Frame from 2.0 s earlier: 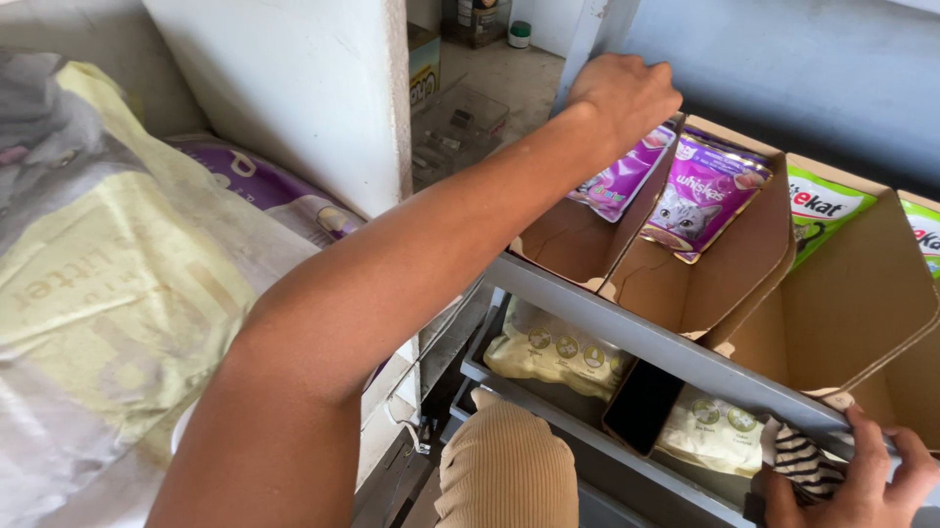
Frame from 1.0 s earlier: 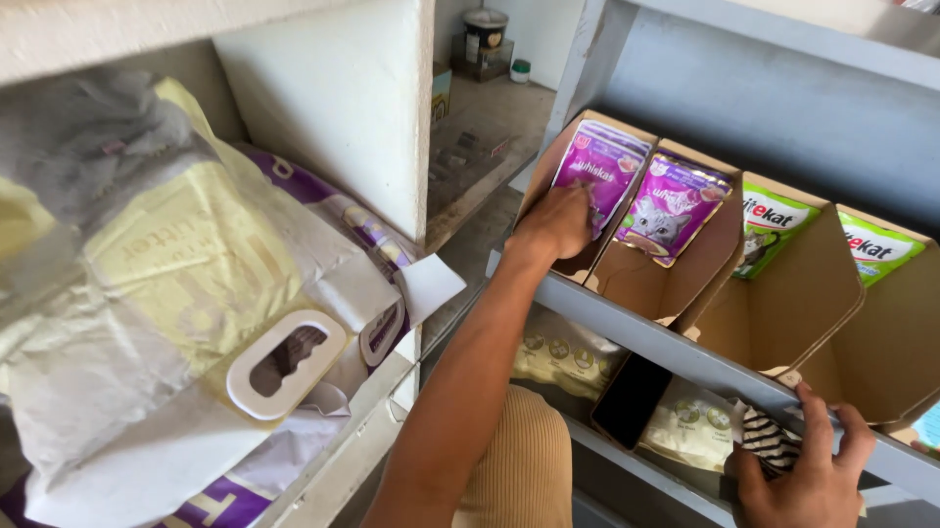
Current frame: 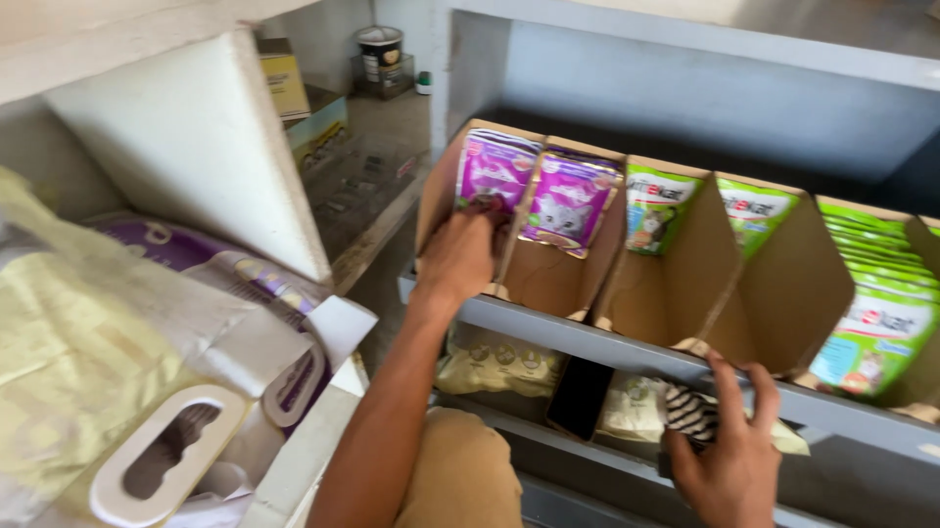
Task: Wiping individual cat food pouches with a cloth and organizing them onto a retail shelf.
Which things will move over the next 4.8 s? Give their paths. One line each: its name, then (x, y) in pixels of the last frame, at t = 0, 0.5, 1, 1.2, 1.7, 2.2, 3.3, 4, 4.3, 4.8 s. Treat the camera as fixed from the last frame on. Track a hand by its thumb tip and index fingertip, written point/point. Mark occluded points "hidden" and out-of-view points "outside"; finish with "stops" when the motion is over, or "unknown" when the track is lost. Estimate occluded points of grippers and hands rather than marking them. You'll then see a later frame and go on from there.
black and white striped cloth: (689, 415) outside outside outside outside outside outside (863, 303) (855, 314) (836, 330)
left hand: (493, 233)/(505, 219) (577, 212)/(589, 193) outside outside outside outside (850, 294)/(926, 288) (725, 264)/(848, 269) (729, 269)/(845, 274) (717, 263)/(826, 270)
right hand: (674, 432)/(719, 362) outside/(664, 500) unknown

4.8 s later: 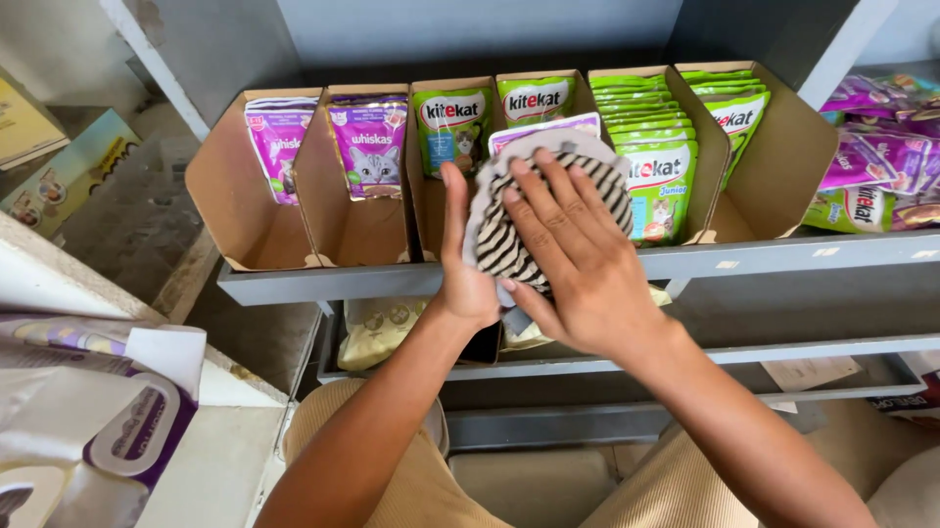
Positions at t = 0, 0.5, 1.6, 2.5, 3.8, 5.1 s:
black and white striped cloth: (536, 213) (569, 199) (535, 220) (524, 218) (540, 184) (522, 208)
purple Whiskas Junior pouch: (546, 183) (540, 185) (533, 193) (525, 189) (515, 207) (535, 152)
left hand: (444, 180)/(543, 156) (457, 193)/(568, 161) (445, 182)/(554, 172) (428, 177)/(524, 166) (426, 181)/(546, 162) (457, 159)/(520, 154)
right hand: (505, 267)/(518, 181) (540, 235)/(565, 156) (518, 270)/(516, 193) (502, 263)/(495, 189) (515, 224)/(527, 148) (501, 257)/(503, 180)

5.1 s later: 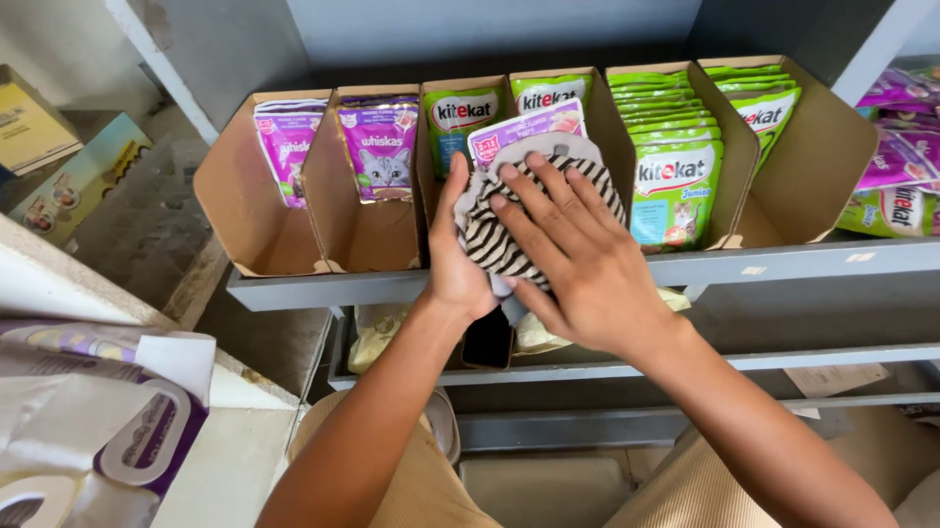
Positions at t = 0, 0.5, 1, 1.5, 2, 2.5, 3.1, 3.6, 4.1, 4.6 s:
black and white striped cloth: (526, 217) (533, 212) (537, 230) (549, 240) (559, 240) (559, 265) (564, 266) (558, 268) (653, 261) (557, 251)
purple Whiskas Junior pouch: (535, 164) (519, 172) (537, 167) (538, 168) (515, 174) (509, 177) (510, 175) (499, 175) (499, 170) (512, 168)
left hand: (459, 168)/(523, 161) (475, 187)/(513, 155) (478, 182)/(536, 166) (486, 187)/(533, 183) (469, 176)/(539, 154) (460, 177)/(548, 149) (453, 177)/(539, 146) (444, 175)/(522, 140) (440, 168)/(517, 124) (458, 171)/(543, 138)
right hand: (505, 268)/(505, 189) (513, 248)/(522, 180) (508, 286)/(515, 208) (517, 293)/(523, 214) (526, 302)/(534, 228) (531, 324)/(538, 251) (542, 324)/(545, 252) (535, 323)/(536, 252) (636, 283)/(666, 215) (556, 314)/(551, 237)

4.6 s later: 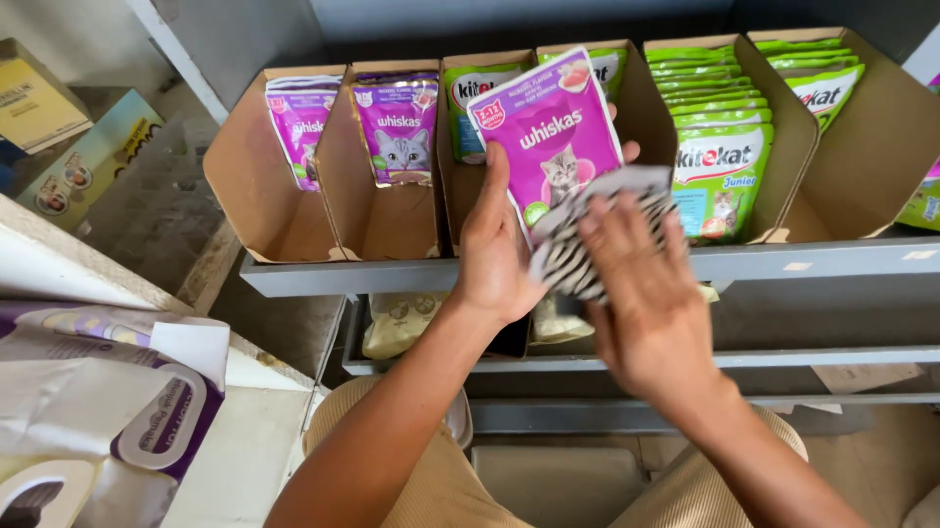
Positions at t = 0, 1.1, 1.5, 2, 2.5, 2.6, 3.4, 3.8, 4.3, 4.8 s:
black and white striped cloth: (595, 235) (611, 241) (608, 250) (611, 244) (587, 258) (615, 235) (587, 228) (599, 224) (613, 236) (581, 282)
purple Whiskas Junior pouch: (551, 144) (544, 159) (548, 159) (550, 162) (544, 153) (545, 157) (578, 153) (549, 160) (543, 162) (536, 164)
left hand: (493, 146)/(585, 112) (487, 157)/(581, 127) (489, 155)/(581, 126) (493, 161)/(588, 132) (486, 153)/(584, 121) (487, 154)/(581, 120) (475, 161)/(590, 149) (510, 170)/(559, 148) (498, 153)/(592, 124) (489, 151)/(565, 113)
right hand: (590, 301)/(590, 219) (592, 302)/(596, 224) (592, 306)/(594, 227) (594, 305)/(600, 222) (582, 317)/(579, 234) (601, 297)/(602, 214) (573, 293)/(556, 213) (579, 298)/(575, 213) (594, 303)/(589, 222) (578, 345)/(563, 270)

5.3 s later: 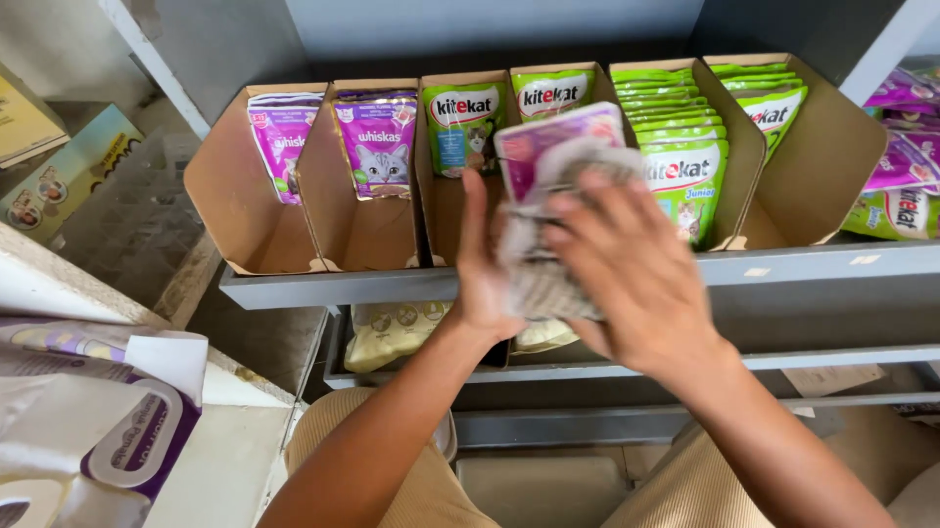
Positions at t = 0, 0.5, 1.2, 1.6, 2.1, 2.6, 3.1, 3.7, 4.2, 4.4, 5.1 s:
black and white striped cloth: (561, 232) (576, 183) (542, 216) (550, 194) (539, 205) (531, 197) (559, 204) (555, 231) (576, 249) (582, 243) (567, 258)
purple Whiskas Junior pouch: (561, 169) (542, 204) (562, 167) (564, 160) (567, 151) (576, 140) (548, 174) (537, 161) (513, 163) (502, 166) (506, 172)
left hand: (466, 185)/(561, 158) (458, 183)/(584, 168) (458, 189)/(559, 164) (449, 180)/(558, 153) (451, 176)/(550, 151) (440, 177)/(560, 161) (450, 175)/(559, 158) (489, 175)/(546, 161) (452, 163)/(531, 121) stops
right hand: (565, 286)/(572, 219) (554, 225)/(569, 142) (521, 264)/(537, 178) (530, 241)/(539, 158) (521, 257)/(533, 168) (516, 245)/(528, 155) (539, 254)/(547, 172) (536, 281)/(537, 190) (551, 310)/(554, 230) (556, 308)/(557, 224) (563, 310)/(558, 228)

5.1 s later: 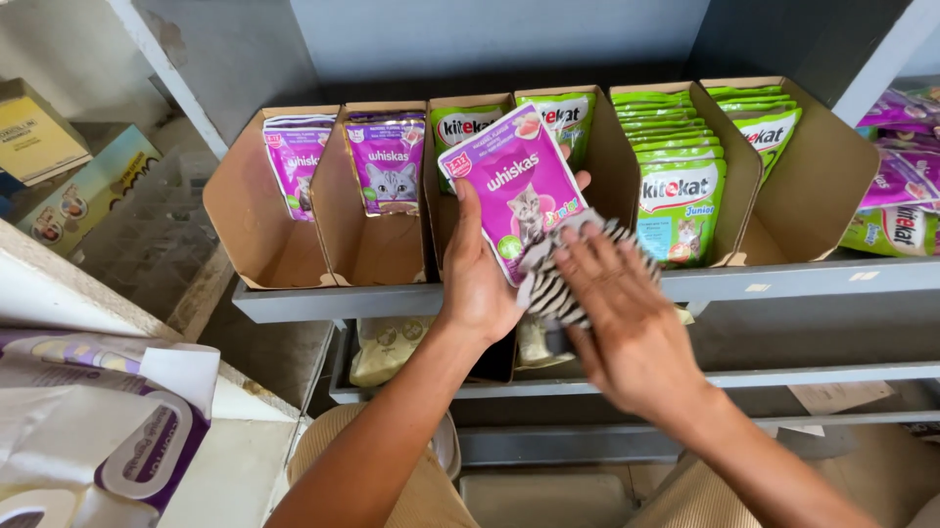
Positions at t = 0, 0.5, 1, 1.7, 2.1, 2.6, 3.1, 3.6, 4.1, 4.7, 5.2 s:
black and white striped cloth: (576, 271) (560, 265) (648, 204) (543, 229) (602, 240) (684, 246) (617, 230) (625, 214) (608, 225) (603, 222) (591, 221)
purple Whiskas Junior pouch: (517, 188) (527, 178) (530, 201) (555, 175) (572, 189) (572, 218) (578, 216) (580, 233) (573, 211) (568, 217) (559, 238)
left hand: (463, 182)/(536, 143) (475, 181)/(570, 155) (481, 188)/(552, 159) (464, 199)/(556, 169) (520, 214)/(556, 124) (530, 198)/(573, 185) (517, 203)/(611, 180) (500, 211)/(616, 185) (495, 210)/(597, 187) (494, 205)/(602, 182) (484, 212)/(599, 192)
right hand: (572, 322)/(567, 242) (549, 332)/(531, 256) (637, 243)/(646, 157) (526, 266)/(540, 176) (578, 263)/(590, 200) (701, 231)/(680, 256) (632, 264)/(646, 163) (586, 274)/(596, 206) (576, 282)/(593, 204) (574, 274)/(592, 199) (569, 265)/(589, 191)

